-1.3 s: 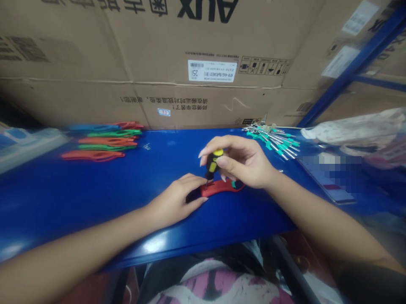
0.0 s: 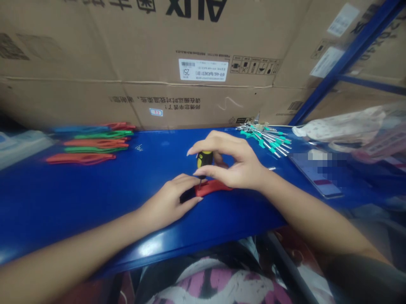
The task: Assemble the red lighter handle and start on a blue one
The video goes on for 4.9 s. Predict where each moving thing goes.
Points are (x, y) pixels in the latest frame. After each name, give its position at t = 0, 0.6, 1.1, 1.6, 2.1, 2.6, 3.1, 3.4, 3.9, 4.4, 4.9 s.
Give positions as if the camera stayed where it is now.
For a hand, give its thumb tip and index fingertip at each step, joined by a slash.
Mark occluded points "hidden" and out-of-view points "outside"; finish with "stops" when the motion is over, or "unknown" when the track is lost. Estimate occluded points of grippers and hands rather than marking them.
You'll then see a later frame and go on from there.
red utility lighter: (215, 187) (211, 188) (214, 185) (196, 162) (198, 134) (193, 130) stops
black and yellow screwdriver: (204, 162) (197, 172) (205, 158) (250, 122) (245, 134) (246, 136) (244, 139) (246, 140) (247, 141) stops
blue lighter handle half: (80, 129) (80, 129) (80, 129) (80, 129) (80, 129) (80, 129) (87, 126) (89, 125) (92, 124) (162, 141) (190, 167)
left hand: (202, 197)/(207, 185) (202, 197)/(205, 191) (203, 198)/(208, 183) (177, 167)/(181, 159) (181, 138)/(182, 133) (179, 136)/(178, 131) (106, 132)/(104, 131) (94, 130)/(86, 126) (95, 132)/(91, 132) (165, 151)/(164, 149) (195, 178)/(197, 164)
right hand: (199, 170)/(189, 156) (197, 175)/(182, 171) (197, 165)/(189, 148) (241, 124)/(239, 119) (245, 141)/(242, 134) (244, 143)/(242, 134) (240, 142)/(243, 134) (234, 139)/(233, 131) (225, 149)/(221, 147) (216, 159)/(209, 147) (208, 172)/(206, 172)

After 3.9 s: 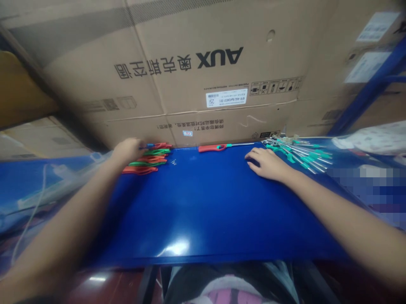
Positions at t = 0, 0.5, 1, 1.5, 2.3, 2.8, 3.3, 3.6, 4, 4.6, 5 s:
blue lighter handle half: (148, 146) (195, 160) (216, 180) (222, 176) (222, 174) (230, 186) (226, 191) (230, 189) stops
blue lighter handle half: hidden hidden (217, 184) (223, 179) (223, 178) (222, 176) (222, 177) (222, 177) (223, 179) (228, 176) (228, 176)
left hand: (147, 150)/(145, 150) (195, 165)/(194, 163) (220, 190)/(221, 177) (213, 184)/(217, 172) (213, 183)/(217, 172) (213, 183)/(216, 173) (214, 184)/(217, 173) (214, 184)/(218, 173) (214, 184)/(218, 174) (220, 208)/(225, 184) (223, 207)/(231, 189)
right hand: (249, 163)/(245, 161) (240, 173)/(232, 161) (232, 185)/(230, 185) (239, 183)/(238, 179) (238, 175)/(238, 176) (243, 172)/(247, 176) (239, 184)/(246, 184) (237, 186)/(234, 180) (239, 187)/(238, 187) (260, 150)/(264, 153) (289, 150)/(289, 148)

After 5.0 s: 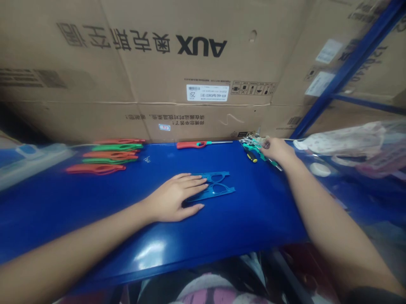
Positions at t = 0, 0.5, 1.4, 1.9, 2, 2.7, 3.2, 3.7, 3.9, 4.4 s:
metal lighter nozzle with wire: hidden hidden (268, 142) (264, 146) (263, 148) (266, 138) (261, 149) (262, 145) (261, 144) (265, 141)
left hand: (202, 208)/(210, 188) (199, 200)/(208, 187) (197, 199)/(205, 186) (197, 198)/(205, 186) (197, 198)/(206, 186) (198, 199)/(205, 185) (236, 151)/(237, 150) (250, 140)/(248, 135) (253, 136)/(251, 132) (250, 134)/(248, 132)
right hand: (262, 150)/(262, 148) (266, 152)/(266, 149) (266, 146)/(265, 144) (261, 152)/(263, 152) (260, 153)/(262, 153) (264, 140)/(263, 139) (254, 148)/(257, 150) (258, 147)/(259, 149) (258, 148)/(259, 150) (258, 141)/(259, 144)

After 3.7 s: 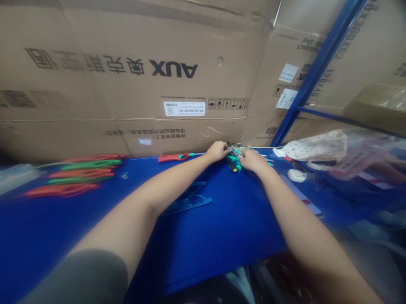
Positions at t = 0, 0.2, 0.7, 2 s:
metal lighter nozzle with wire: (242, 155) (242, 155) (243, 151) (239, 144)
right hand: (239, 157)/(240, 159) (239, 158)/(240, 160) (238, 152)/(239, 154) (236, 143)/(238, 151)

